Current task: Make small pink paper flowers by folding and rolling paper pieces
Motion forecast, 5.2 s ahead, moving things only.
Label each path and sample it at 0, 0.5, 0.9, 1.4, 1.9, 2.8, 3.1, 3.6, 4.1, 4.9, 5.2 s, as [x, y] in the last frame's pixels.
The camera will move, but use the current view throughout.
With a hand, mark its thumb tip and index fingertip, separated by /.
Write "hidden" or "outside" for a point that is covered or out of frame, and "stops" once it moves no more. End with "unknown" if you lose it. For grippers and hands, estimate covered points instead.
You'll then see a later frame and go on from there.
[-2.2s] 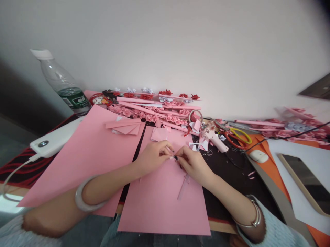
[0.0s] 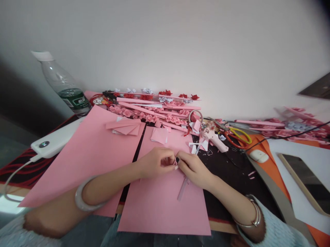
left hand: [175, 166]/[171, 167] [176, 166]/[171, 167] [175, 166]/[173, 168] [173, 161]/[172, 163] [170, 160]/[172, 165] [174, 155]/[173, 162] [173, 158]/[172, 164] [174, 159]/[171, 164] [175, 160]/[172, 165] [178, 163]/[174, 168] [180, 165]/[174, 170]

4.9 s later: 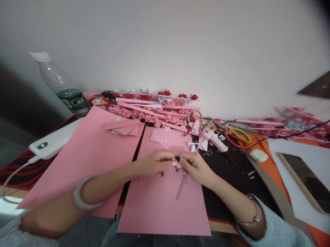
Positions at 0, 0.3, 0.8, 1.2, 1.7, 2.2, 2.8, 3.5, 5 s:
left hand: [177, 164]/[174, 169] [179, 165]/[173, 170] [177, 162]/[171, 168] [175, 160]/[171, 165] [175, 160]/[171, 166] [178, 166]/[172, 170] [177, 163]/[175, 173] [177, 164]/[173, 171] [170, 155]/[171, 159]
right hand: [176, 158]/[184, 170] [176, 160]/[180, 171] [178, 158]/[177, 159] [182, 157]/[171, 149] [179, 158]/[173, 157] [177, 160]/[181, 168] [179, 160]/[184, 168] [179, 162]/[180, 169] [178, 154]/[178, 161]

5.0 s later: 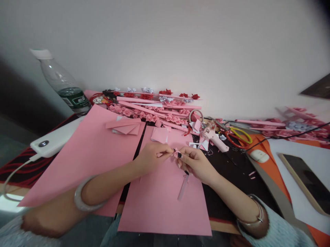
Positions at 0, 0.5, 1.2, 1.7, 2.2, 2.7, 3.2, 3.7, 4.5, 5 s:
left hand: [171, 154]/[172, 159] [175, 154]/[175, 153] [174, 155]/[177, 154] [174, 157]/[177, 153] [175, 158]/[177, 152] [176, 159]/[177, 154] [176, 156]/[179, 155] [176, 154]/[177, 150] [176, 154]/[177, 152] [175, 151]/[178, 152]
right hand: [179, 153]/[179, 161] [177, 156]/[179, 163] [180, 156]/[179, 159] [180, 157]/[180, 161] [180, 158]/[180, 162] [179, 157]/[181, 162] [182, 156]/[177, 155] stops

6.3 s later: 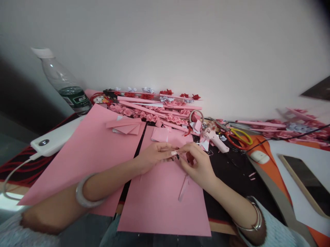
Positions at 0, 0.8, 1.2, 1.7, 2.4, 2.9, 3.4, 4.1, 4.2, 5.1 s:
left hand: [176, 153]/[179, 150] [176, 151]/[175, 159] [177, 151]/[178, 151] [175, 152]/[176, 157] [176, 151]/[175, 158] [175, 150]/[173, 157] [175, 152]/[178, 153] [177, 154]/[181, 156] [177, 159]/[181, 155] [176, 158]/[175, 152]

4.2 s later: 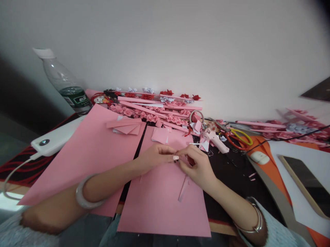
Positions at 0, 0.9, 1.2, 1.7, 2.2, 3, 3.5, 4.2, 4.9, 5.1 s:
small folded pink paper flower: [176, 156] [173, 153] [172, 150] [173, 147] [173, 145] [172, 149] [170, 146] stops
pink hot glue gun: [213, 138] [213, 138] [213, 138] [213, 136] [215, 134] [228, 128] [221, 136] [202, 147] stops
left hand: [178, 159]/[181, 156] [177, 159]/[176, 152] [175, 154]/[174, 150] [176, 151]/[173, 146] [172, 146]/[173, 143] [174, 152]/[175, 149] [173, 149]/[173, 144] stops
right hand: [182, 159]/[177, 156] [186, 151]/[183, 154] [201, 144]/[198, 135] [215, 143]/[219, 133] [214, 140]/[218, 133] [223, 137]/[224, 139] [220, 140]/[216, 140] [200, 164]/[200, 159] [198, 163]/[199, 161] [198, 163]/[200, 162]

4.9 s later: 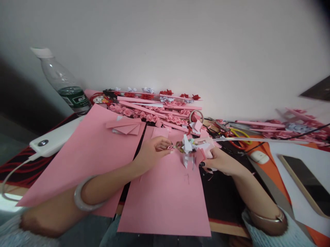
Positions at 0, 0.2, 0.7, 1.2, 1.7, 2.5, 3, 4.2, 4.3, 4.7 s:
right hand: [198, 163]/[199, 161] [198, 163]/[200, 162] [197, 164]/[197, 161] [197, 163]/[194, 160] [195, 164]/[194, 160] [196, 163]/[195, 158] [195, 164]/[193, 157] [195, 165]/[191, 155] stops

